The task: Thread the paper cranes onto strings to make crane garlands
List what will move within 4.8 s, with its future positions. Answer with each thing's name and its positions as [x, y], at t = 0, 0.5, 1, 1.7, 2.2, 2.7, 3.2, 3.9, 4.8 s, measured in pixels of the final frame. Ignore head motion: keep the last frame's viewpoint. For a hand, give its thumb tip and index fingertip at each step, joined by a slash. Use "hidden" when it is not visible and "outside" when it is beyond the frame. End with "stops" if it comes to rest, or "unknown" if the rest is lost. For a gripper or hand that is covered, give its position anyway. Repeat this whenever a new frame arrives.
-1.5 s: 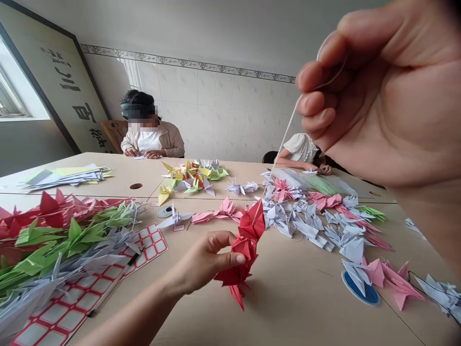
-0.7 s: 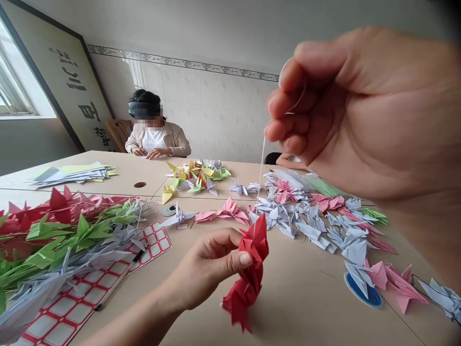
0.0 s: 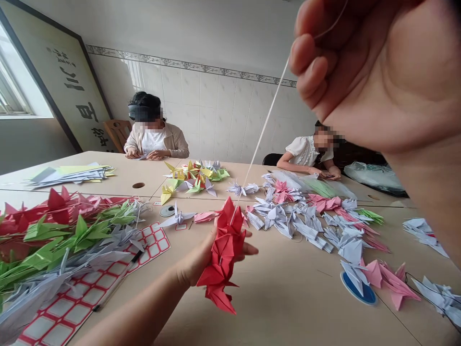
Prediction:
red paper crane garland: [224, 256] [230, 256] [251, 251] [251, 245] [243, 239] [242, 249] [241, 245] [241, 247] [244, 250]
left hand: [221, 218]/[251, 236] [207, 215]/[249, 243] [224, 223]/[220, 230] [232, 247]/[235, 239] [226, 236]/[233, 232] [229, 249]/[233, 233] [225, 243]/[235, 236] [230, 241]/[231, 246] [239, 249]/[244, 243]
right hand: outside [352, 122]/[348, 132] [297, 235]/[294, 228] [266, 242]/[257, 241] [255, 244]/[247, 244] [253, 253]/[246, 251] [254, 247]/[251, 251] [254, 251]/[250, 253] [252, 253]/[250, 256]

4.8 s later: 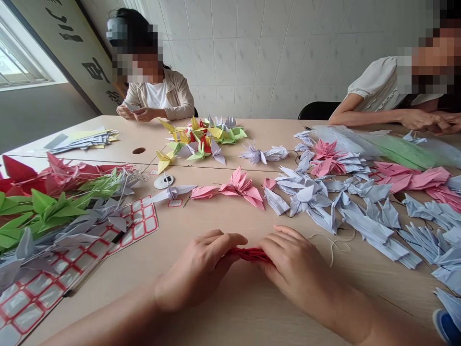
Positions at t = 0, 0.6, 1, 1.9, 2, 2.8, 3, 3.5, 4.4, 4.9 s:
red paper crane garland: [246, 254] [245, 243] [240, 235] [247, 244] [243, 246] [244, 233] [242, 229] [244, 238] [248, 247] [252, 246]
left hand: [237, 253]/[247, 245] [222, 240]/[230, 241] [210, 237]/[217, 236] [232, 248]/[240, 242] [243, 258]/[242, 245] [222, 228]/[224, 227] [215, 225]/[219, 224] [224, 238]/[231, 236] [233, 250]/[234, 248] [235, 250]/[237, 227]
right hand: [261, 255]/[257, 260] [271, 244]/[261, 244] [277, 242]/[273, 247] [263, 247]/[259, 249] [259, 251]/[256, 255] [280, 233]/[277, 244] [286, 233]/[284, 246] [271, 243]/[270, 253] [275, 249]/[270, 251] [295, 257]/[281, 244]

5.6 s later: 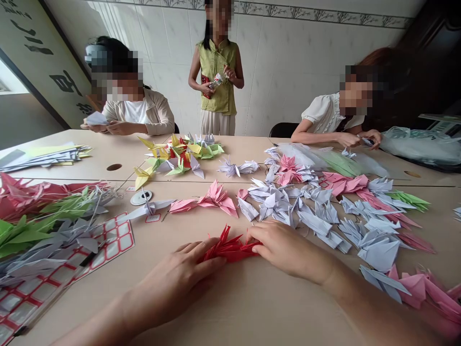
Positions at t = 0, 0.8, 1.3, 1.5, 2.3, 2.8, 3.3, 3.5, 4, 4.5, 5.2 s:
red paper crane garland: [230, 249] [228, 241] [228, 241] [228, 241] [230, 250] [230, 256] [228, 265] [221, 263] [220, 263] [219, 264] [220, 253]
left hand: [208, 274]/[229, 262] [206, 267]/[223, 251] [207, 268]/[223, 252] [207, 269]/[222, 255] [211, 270]/[232, 264] [209, 274]/[236, 258] [206, 277]/[230, 246] [205, 273]/[212, 224] [193, 278]/[217, 232] [187, 279]/[207, 234] [195, 252]/[207, 254]
right hand: [256, 243]/[250, 248] [264, 237]/[264, 247] [261, 239]/[262, 249] [257, 239]/[258, 248] [248, 255]/[224, 227] [230, 273]/[233, 257] [232, 273]/[225, 257] [232, 271]/[232, 260] [232, 274]/[233, 260] [232, 272]/[234, 261] [234, 262]/[236, 255]

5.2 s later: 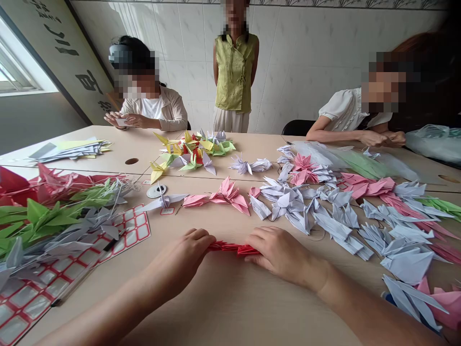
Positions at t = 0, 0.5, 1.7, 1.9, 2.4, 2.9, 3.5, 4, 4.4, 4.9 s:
red paper crane garland: [232, 248] [231, 246] [234, 258] [235, 258] [249, 260] [240, 254] [247, 264] [247, 264] [243, 266] [237, 269]
left hand: [208, 245]/[219, 249] [194, 241]/[215, 238] [225, 254]/[224, 264] [222, 254]/[226, 263] [225, 260]/[233, 246] [224, 254]/[232, 239] [205, 254]/[229, 230] [232, 272]/[242, 246] [224, 260]/[223, 265] [219, 250]/[220, 254]
right hand: [246, 258]/[248, 251] [247, 257]/[250, 253] [252, 256]/[251, 264] [242, 268]/[249, 262] [280, 299]/[251, 237] [262, 258]/[243, 239] [285, 252]/[271, 255] [272, 249]/[267, 255] [263, 251]/[261, 256] [273, 276]/[250, 268]

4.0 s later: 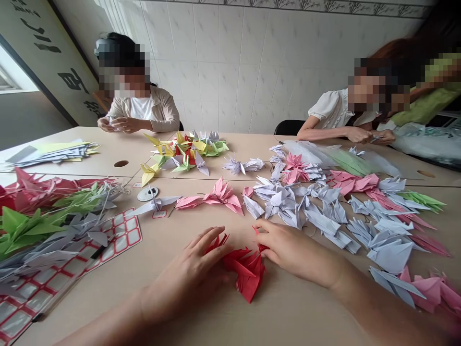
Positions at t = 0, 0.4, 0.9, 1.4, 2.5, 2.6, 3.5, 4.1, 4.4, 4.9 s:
red paper crane garland: [241, 264] [237, 267] [231, 270] [228, 268] [230, 250] [230, 246] [231, 247] [227, 249] [222, 246] [225, 245]
left hand: [226, 273]/[236, 246] [218, 262]/[218, 267] [212, 252]/[214, 256] [213, 252]/[214, 254] [210, 248]/[215, 252] [208, 245]/[211, 252] [205, 246]/[209, 243] [215, 253]/[217, 254] [209, 246]/[212, 247] [211, 246]/[213, 247]
right hand: [266, 248]/[260, 254] [257, 251]/[255, 256] [266, 274]/[244, 269] [248, 290]/[239, 281] [262, 241]/[255, 247] [262, 237]/[260, 245] [265, 242]/[271, 249] [259, 241]/[261, 250] [259, 252]/[260, 261] [261, 240]/[265, 248]

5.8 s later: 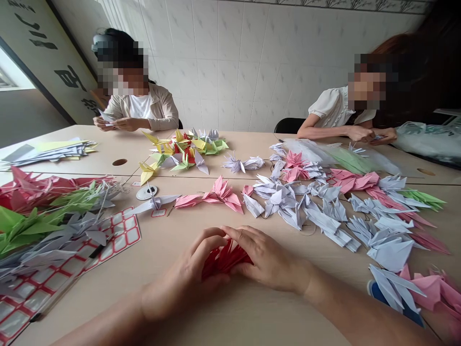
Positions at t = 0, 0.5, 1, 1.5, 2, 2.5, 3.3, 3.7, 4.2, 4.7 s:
red paper crane garland: [225, 259] [222, 264] [213, 264] [221, 260] [224, 246] [224, 247] [224, 238] [224, 237] stops
left hand: [224, 273]/[230, 245] [229, 280]/[218, 218] [208, 274]/[202, 245] [200, 259]/[210, 264] [197, 247]/[211, 245] [196, 237]/[209, 234] [198, 229]/[204, 229] [197, 225]/[202, 226] [192, 230]/[200, 230] [197, 228]/[204, 225]
right hand: [232, 269]/[220, 231] [227, 278]/[215, 249] [228, 273]/[220, 261] [231, 267]/[221, 254] [233, 252]/[224, 240] [235, 253]/[226, 245] [239, 247]/[230, 240] stops

